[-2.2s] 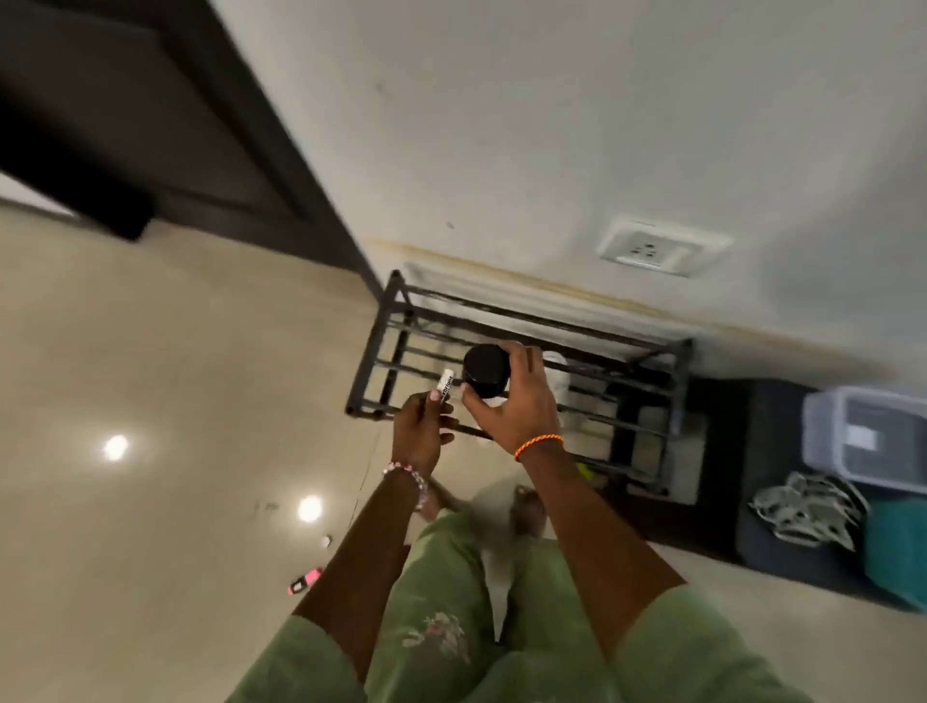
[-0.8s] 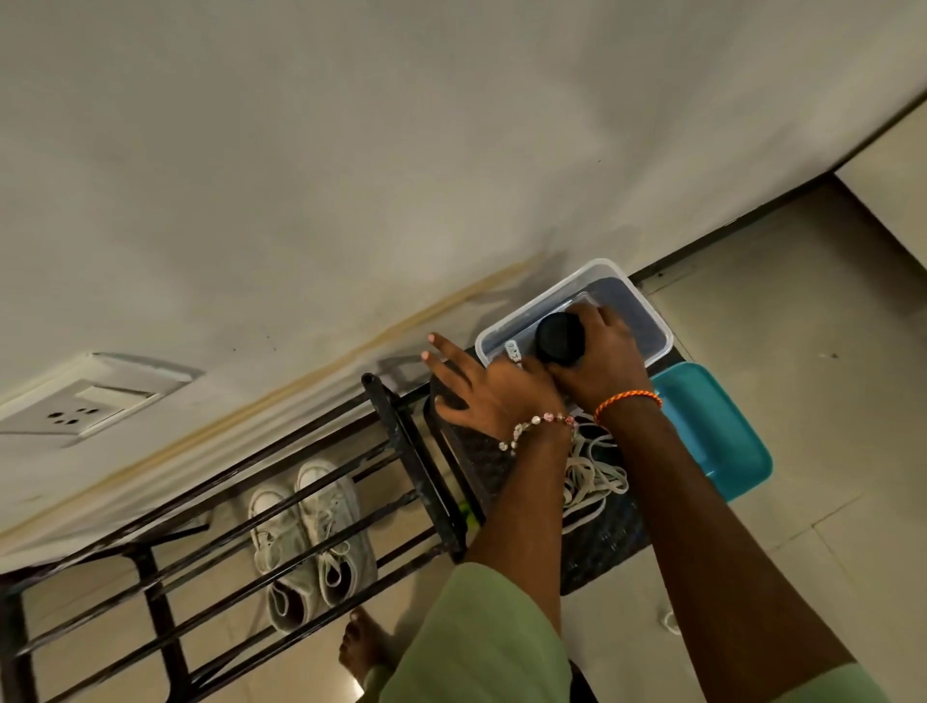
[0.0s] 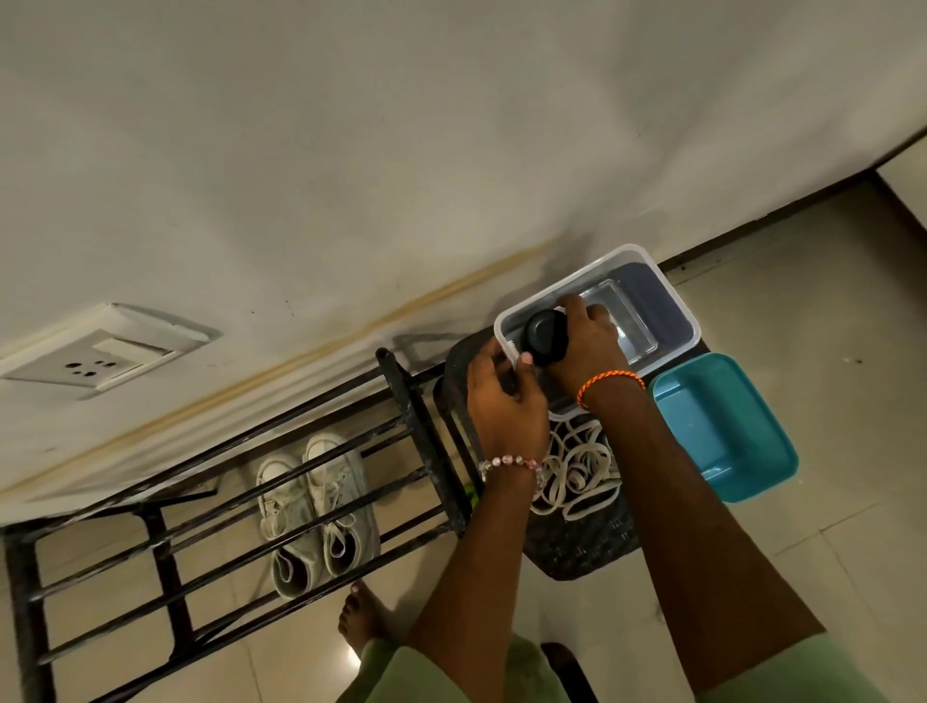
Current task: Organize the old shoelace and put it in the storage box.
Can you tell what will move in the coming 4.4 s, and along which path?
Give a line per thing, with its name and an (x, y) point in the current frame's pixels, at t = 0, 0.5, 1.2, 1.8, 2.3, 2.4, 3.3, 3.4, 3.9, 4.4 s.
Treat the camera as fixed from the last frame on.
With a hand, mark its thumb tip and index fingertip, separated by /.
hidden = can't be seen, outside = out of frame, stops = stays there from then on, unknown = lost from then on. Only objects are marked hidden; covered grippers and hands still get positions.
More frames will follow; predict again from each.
pink and black highlighter: outside outside outside outside outside outside outside outside (355, 457) (580, 365)
small white-capped bottle: outside outside outside outside outside outside outside outside (448, 404) (627, 335)
left hand: (520, 352)/(500, 334) (333, 486)/(345, 481) outside outside outside outside outside outside (365, 473)/(345, 457) (559, 364)/(557, 337)
right hand: (540, 365)/(558, 303) (417, 459)/(415, 460) outside outside outside outside outside outside (439, 418)/(434, 381) (615, 345)/(620, 315)

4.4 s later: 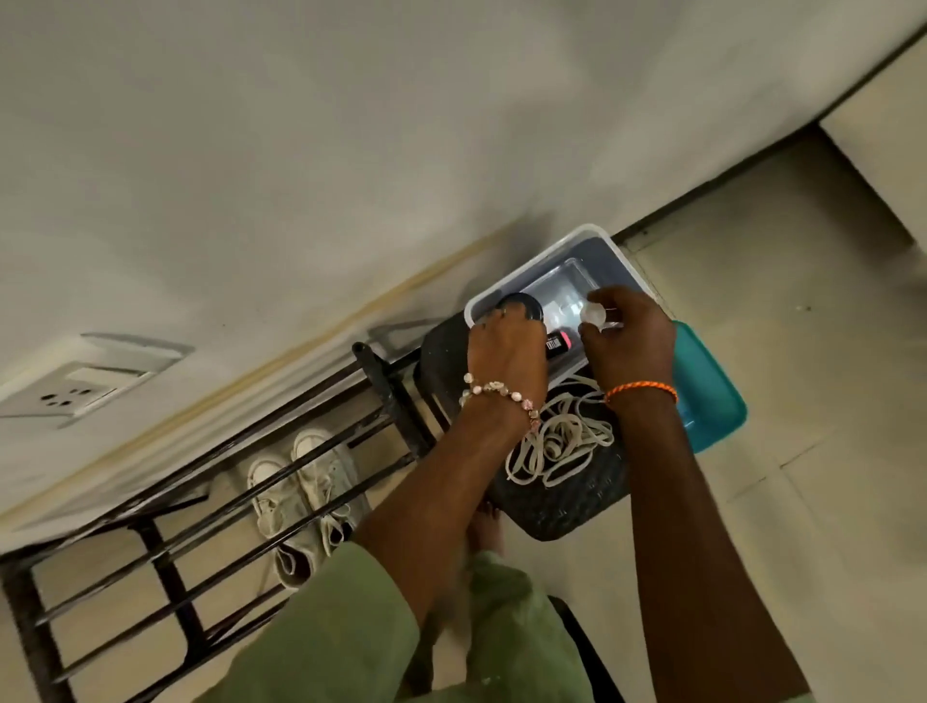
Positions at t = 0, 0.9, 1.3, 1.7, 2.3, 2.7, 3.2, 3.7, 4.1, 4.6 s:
small white-capped bottle: (592, 315) (549, 323) stops
white tape roll: hidden (649, 561) (649, 561) (649, 561) (649, 561) (649, 561) (646, 557) (706, 598) (813, 605) (730, 442)
small white battery: hidden hidden hidden (684, 545) (684, 545) (684, 545) (683, 549) (707, 556) (788, 556) (626, 407)
left hand: (532, 346)/(528, 320) (531, 354)/(535, 350) (534, 377)/(527, 375) (623, 521)/(594, 536) (674, 596)/(667, 588) (666, 545)/(679, 539) (660, 532)/(673, 535) (696, 544)/(691, 539) (768, 554)/(752, 544) (611, 418)/(594, 397)
right hand: (582, 324)/(585, 296) (556, 333)/(565, 305) (608, 318)/(607, 338) (677, 503)/(662, 534) (694, 627)/(705, 630) (652, 569)/(677, 573) (640, 552)/(656, 559) (690, 595)/(710, 591) (780, 593)/(815, 580) (688, 453)/(730, 415)

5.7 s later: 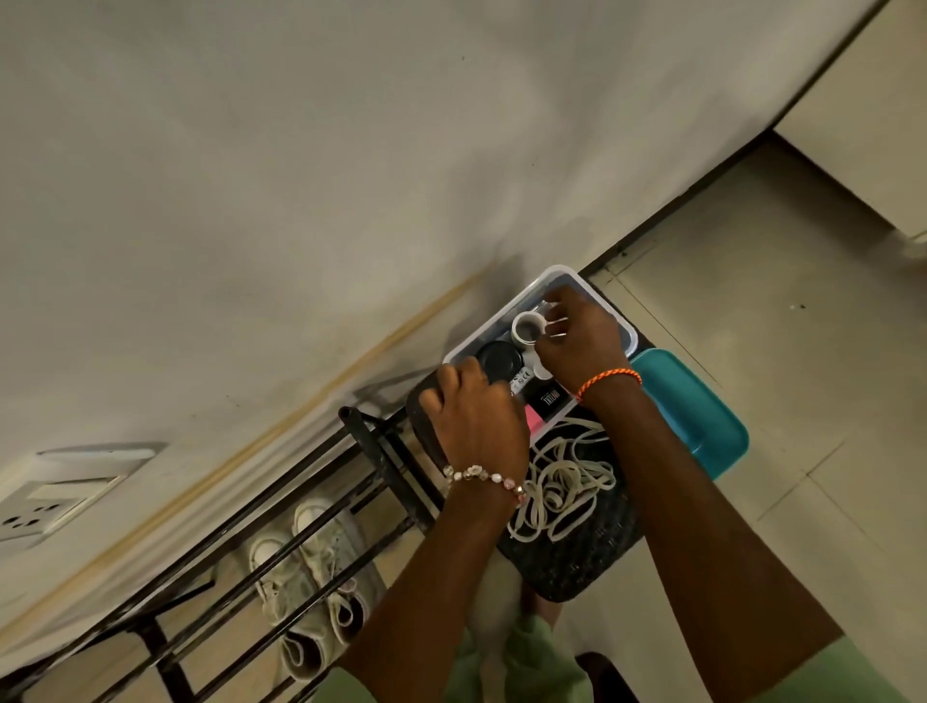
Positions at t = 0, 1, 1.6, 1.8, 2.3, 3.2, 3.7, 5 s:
small white battery: (520, 380) (519, 402) stops
small clear rectangular case: (750, 657) (750, 657) (750, 657) (750, 657) (750, 654) (758, 664) (888, 599) (558, 313)
small clear round cap: (723, 642) (723, 642) (723, 642) (723, 642) (718, 642) (729, 622) (870, 556) (547, 356)
left hand: (514, 390)/(499, 383) (623, 434)/(612, 430) (795, 669)/(794, 667) (731, 654)/(740, 652) (709, 637)/(729, 640) (732, 627)/(733, 615) (878, 565)/(874, 542) (553, 357)/(551, 339)
right hand: (539, 338)/(542, 300) (702, 417)/(681, 417) outside outside (733, 654)/(751, 671) (745, 655)/(751, 670) (858, 597)/(886, 593) (572, 324)/(580, 318)

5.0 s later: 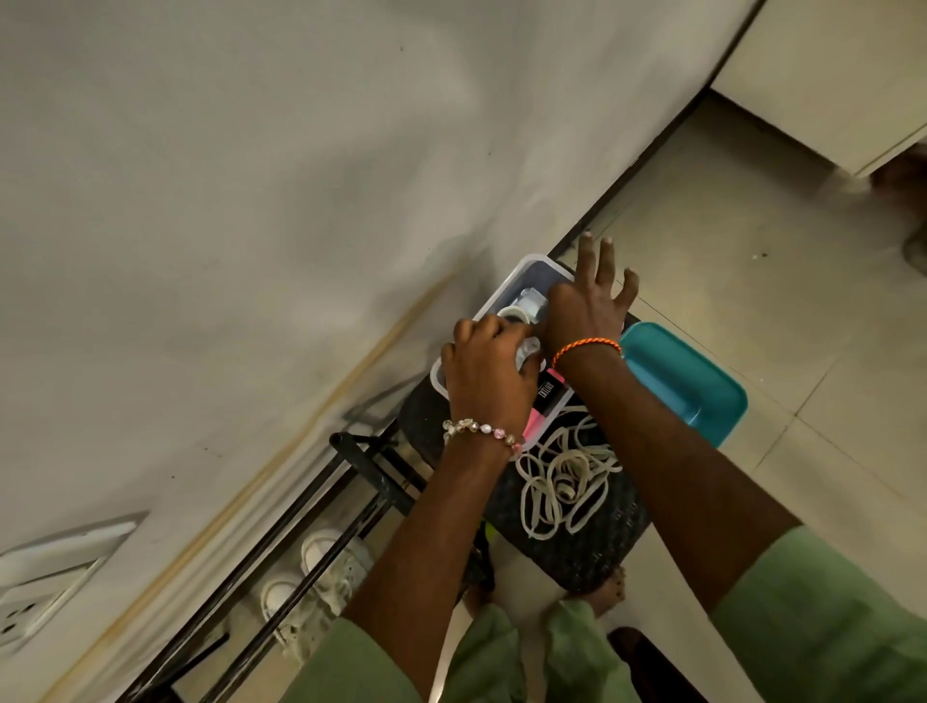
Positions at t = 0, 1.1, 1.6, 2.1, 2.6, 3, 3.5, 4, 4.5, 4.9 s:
small clear round cap: (529, 348) (555, 346) (551, 345) (551, 345) (551, 345) hidden hidden hidden hidden hidden
off-white shoelace: hidden hidden hidden (534, 507) (496, 527) outside hidden hidden hidden hidden
left hand: (535, 348)/(530, 329) (562, 339)/(550, 333) (490, 483)/(489, 502) (481, 580)/(475, 553) (483, 560)/(483, 510) outside unknown
right hand: (548, 310)/(554, 303) (625, 307)/(622, 325) (574, 449)/(584, 486) (533, 556)/(535, 544) (482, 571)/(492, 579) unknown

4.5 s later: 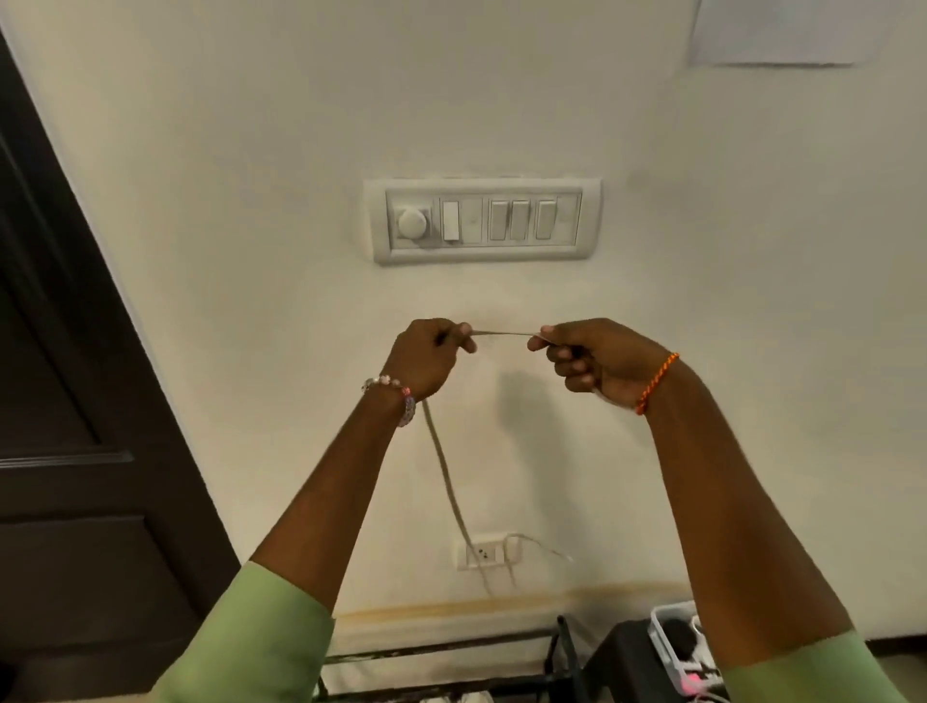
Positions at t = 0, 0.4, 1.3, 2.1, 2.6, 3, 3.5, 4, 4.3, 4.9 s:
off-white shoelace: (432, 428) (424, 301) (422, 341) (557, 290) (518, 314) (564, 267) (518, 309) (557, 275) (529, 320) (545, 301)
left hand: (466, 319)/(475, 350) (396, 292)/(414, 314) (500, 187)/(483, 212) (545, 293)/(540, 320) (516, 262)/(502, 277) (523, 292)/(523, 325) (518, 267)/(502, 290) (527, 305)/(524, 349) (510, 276)/(506, 303) (517, 317)/(519, 350)
right hand: (539, 332)/(529, 351) (556, 277)/(536, 297) (528, 290)/(504, 298) (594, 239)/(584, 232) (528, 305)/(506, 320) (589, 230)/(578, 228) (529, 299)/(512, 327) (579, 232)/(562, 237) (550, 293)/(536, 310) (574, 262)/(563, 270)

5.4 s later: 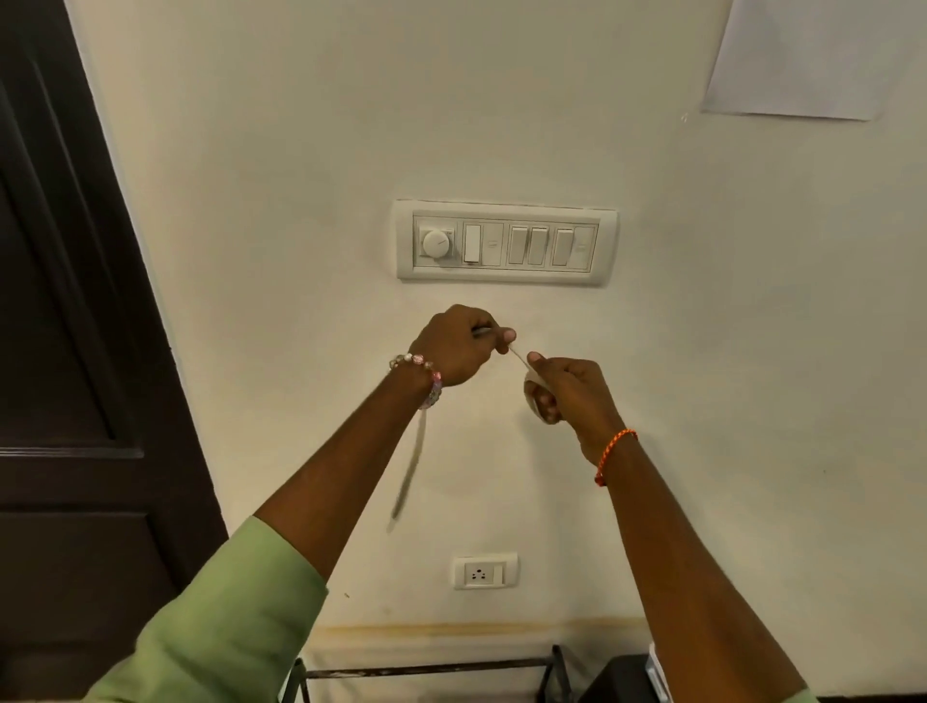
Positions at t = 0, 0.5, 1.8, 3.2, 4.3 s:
off-white shoelace: (533, 381) (549, 359) (511, 437) (779, 677) outside
left hand: (508, 327)/(506, 346) (526, 392)/(520, 422) (512, 416)/(505, 417) (762, 702)/(750, 685) outside
right hand: (531, 352)/(526, 388) (561, 339)/(545, 337) (509, 426)/(499, 441) outside outside

